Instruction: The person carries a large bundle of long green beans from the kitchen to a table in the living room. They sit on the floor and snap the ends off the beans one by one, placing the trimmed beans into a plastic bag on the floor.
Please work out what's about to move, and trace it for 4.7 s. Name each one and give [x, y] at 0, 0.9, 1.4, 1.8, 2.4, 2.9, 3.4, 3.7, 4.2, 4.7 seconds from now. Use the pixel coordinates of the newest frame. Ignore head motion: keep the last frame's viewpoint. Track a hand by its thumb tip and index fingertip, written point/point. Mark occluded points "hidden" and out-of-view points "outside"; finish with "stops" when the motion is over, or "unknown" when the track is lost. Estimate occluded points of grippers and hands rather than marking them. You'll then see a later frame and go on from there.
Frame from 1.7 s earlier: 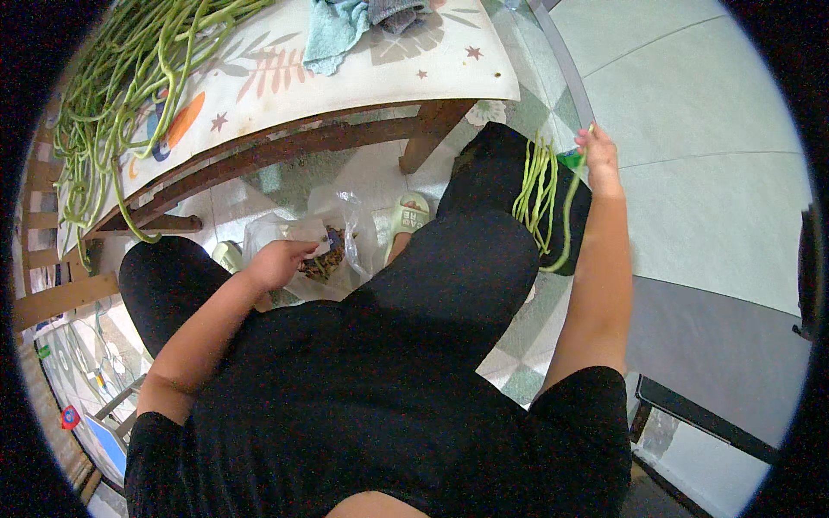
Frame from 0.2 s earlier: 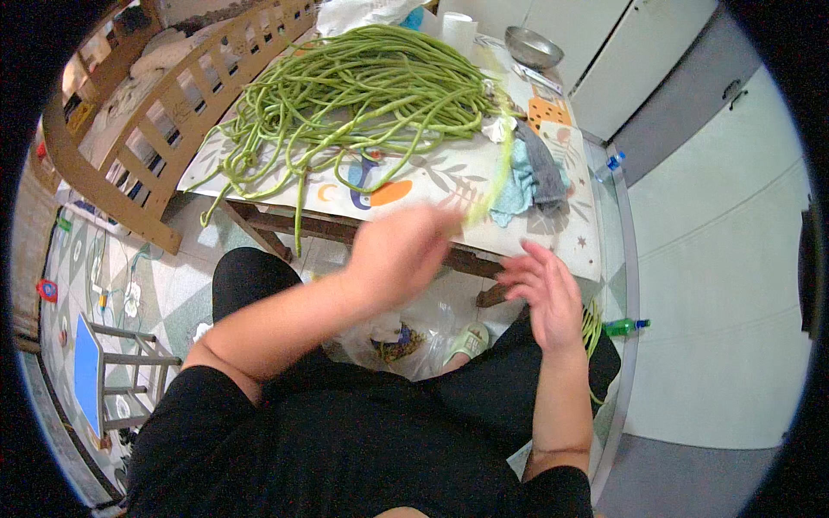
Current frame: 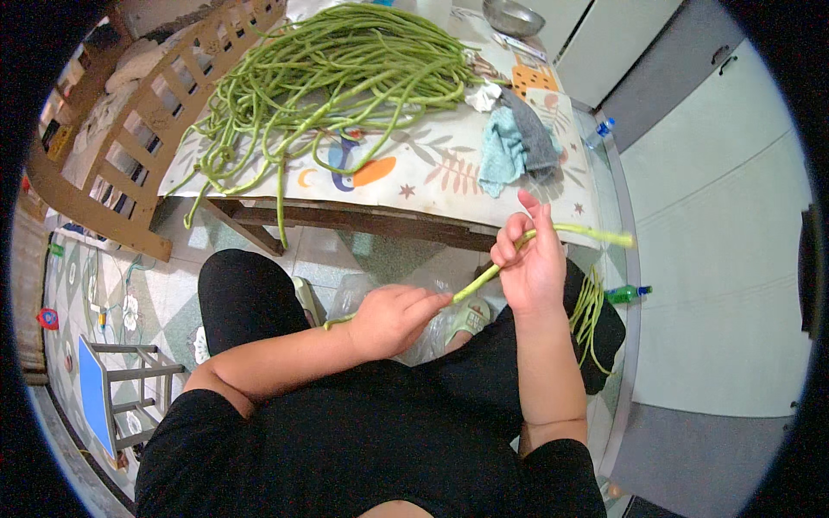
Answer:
pale curly long green bean: [494, 271] [452, 289] [451, 335] [439, 353] [492, 283] [506, 283] [483, 253] [452, 250] [499, 260] [528, 306]
left hand: [427, 317]/[445, 299] [415, 274]/[419, 261] [422, 287]/[429, 277] [432, 280]/[433, 271] [394, 274]/[395, 269] [399, 323]/[410, 306] [425, 276]/[437, 289] [433, 261]/[456, 272] [449, 335]/[469, 333] [431, 348]/[458, 334]
right hand: [546, 205]/[515, 193] [432, 284]/[432, 268] [441, 292]/[439, 287] [449, 280]/[429, 281] [554, 238]/[534, 231] [591, 237]/[581, 228] [594, 224]/[565, 200] [490, 255]/[477, 278] [515, 256]/[500, 281] [540, 305]/[527, 313]

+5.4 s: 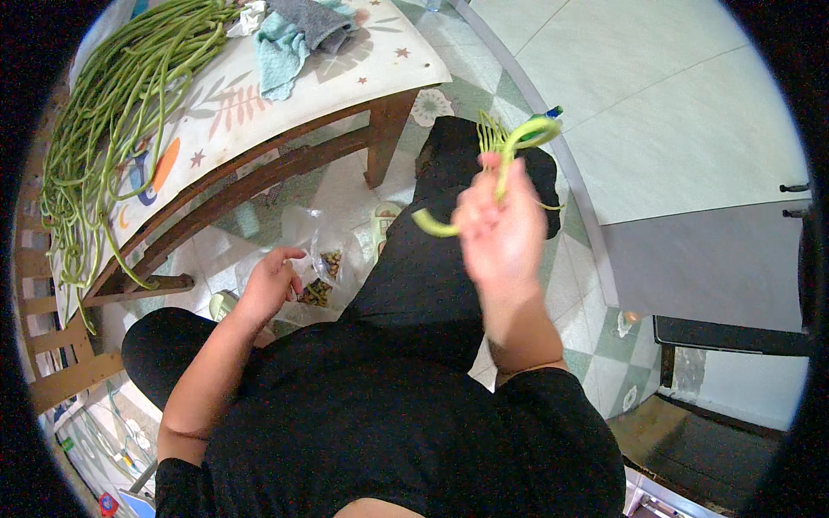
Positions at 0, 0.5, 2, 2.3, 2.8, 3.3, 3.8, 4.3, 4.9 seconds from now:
kinked long green bean: hidden hidden [133, 134] [143, 144] [162, 150] [176, 152] [177, 168] [236, 173] [215, 252]
left hand: [289, 272]/[304, 270] [299, 276]/[302, 269] [157, 191]/[165, 195] [173, 206]/[182, 207] [216, 225]/[211, 209] [233, 236]/[242, 240] [236, 267]/[240, 267] [299, 330]/[292, 317] [128, 197]/[146, 174]
right hand: [519, 163]/[486, 159] [521, 195]/[518, 203] [315, 154]/[307, 168] [236, 216]/[226, 190] [244, 223]/[248, 211] [251, 262]/[256, 249] [270, 249]/[260, 239] [250, 161]/[235, 167] [282, 255]/[271, 247]

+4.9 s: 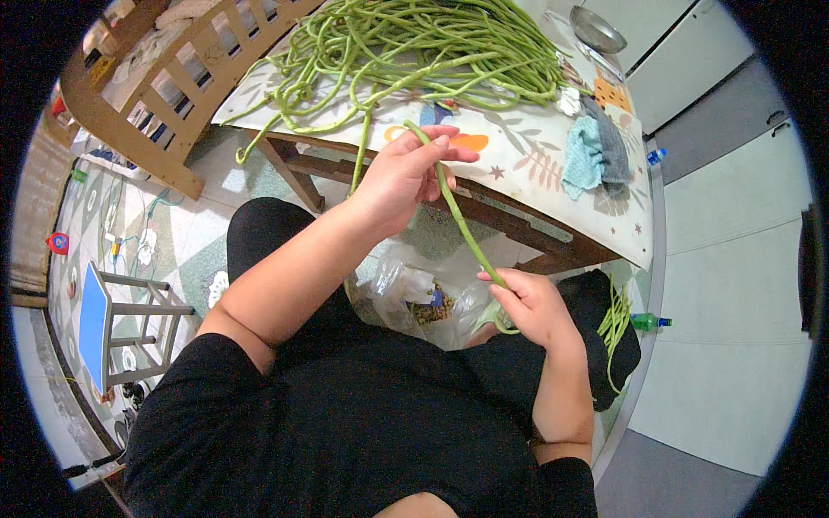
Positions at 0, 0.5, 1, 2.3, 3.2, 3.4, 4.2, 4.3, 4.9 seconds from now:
kinked long green bean: [477, 251] [570, 238] [639, 394] hidden hidden hidden hidden hidden hidden
thin long green bean: hidden hidden hidden hidden [577, 222] [576, 239] [521, 255] [522, 263] [495, 273]
left hand: [441, 135]/[458, 135] [466, 175]/[467, 168] [458, 296]/[465, 283] [483, 96]/[483, 82] [488, 285]/[502, 293] [463, 300]/[479, 300] [478, 223]/[483, 229] [476, 231]/[479, 240] [472, 233]/[476, 248]
right hand: [495, 291]/[486, 277] [591, 269]/[594, 260] [685, 362]/[686, 358] [602, 249]/[591, 232] [570, 221]/[553, 224] [598, 220]/[575, 213] [519, 254]/[509, 261] [518, 261]/[511, 275] [484, 271]/[484, 281]

